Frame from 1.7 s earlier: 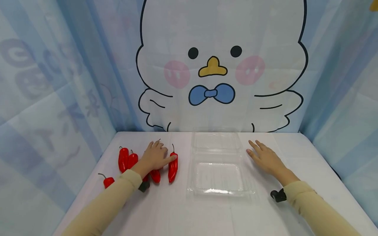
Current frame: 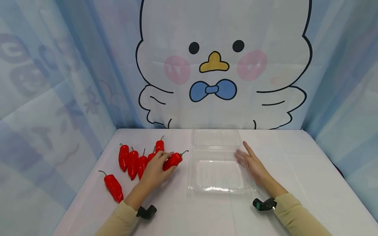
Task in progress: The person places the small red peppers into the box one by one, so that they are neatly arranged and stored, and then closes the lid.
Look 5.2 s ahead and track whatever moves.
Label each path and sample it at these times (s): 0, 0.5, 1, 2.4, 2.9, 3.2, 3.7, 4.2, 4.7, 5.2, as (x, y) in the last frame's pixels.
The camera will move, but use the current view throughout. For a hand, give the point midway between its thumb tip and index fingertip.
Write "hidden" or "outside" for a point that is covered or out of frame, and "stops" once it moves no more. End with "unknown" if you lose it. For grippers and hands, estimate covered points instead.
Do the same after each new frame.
red pepper: (170, 163) (180, 163) (191, 163) (215, 178) (214, 184) (215, 185) (214, 185) stops
left hand: (176, 161) (185, 162) (195, 163) (219, 176) (217, 181) (218, 183) (217, 182) (215, 179) (204, 168) (187, 152)

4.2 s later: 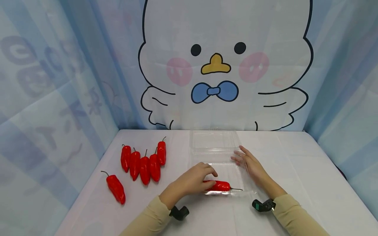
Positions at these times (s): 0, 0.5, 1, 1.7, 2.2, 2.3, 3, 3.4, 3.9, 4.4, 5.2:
red pepper: (162, 153) (162, 153) (162, 153) (162, 152) (162, 151) (163, 152) (163, 151) (162, 150) (162, 150) (164, 150) (171, 152)
left hand: (217, 180) (205, 169) (189, 153) (176, 148) (169, 149) (168, 148) (166, 149) (165, 149) (165, 149) (167, 149) (174, 151)

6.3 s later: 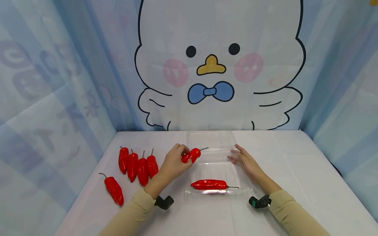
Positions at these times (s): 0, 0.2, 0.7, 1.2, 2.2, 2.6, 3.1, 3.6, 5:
red pepper: (190, 157) (193, 159) (203, 164) (207, 171) (210, 175) stops
left hand: (192, 157) (194, 159) (202, 166) (208, 171) (210, 174) (210, 174) (207, 174) (203, 173) (158, 163)

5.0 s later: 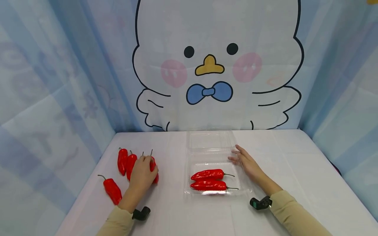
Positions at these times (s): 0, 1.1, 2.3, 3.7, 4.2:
red pepper: (153, 169) (153, 169) (152, 166) (156, 160) (161, 158)
left hand: (157, 164) (154, 162) (156, 159) (165, 154) (170, 154)

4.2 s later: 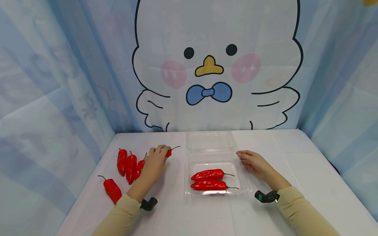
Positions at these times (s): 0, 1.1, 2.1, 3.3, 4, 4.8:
red pepper: (161, 159) (172, 156) (187, 156) (202, 158) (207, 160) (209, 164)
left hand: (170, 154) (182, 153) (196, 154) (210, 160) (217, 160) (218, 163)

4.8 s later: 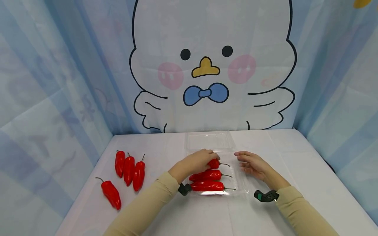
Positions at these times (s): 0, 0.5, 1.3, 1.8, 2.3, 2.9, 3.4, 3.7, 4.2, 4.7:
left hand: (215, 163) (212, 165) (206, 166) (199, 167) (185, 168) (166, 172) (151, 172) (143, 171) stops

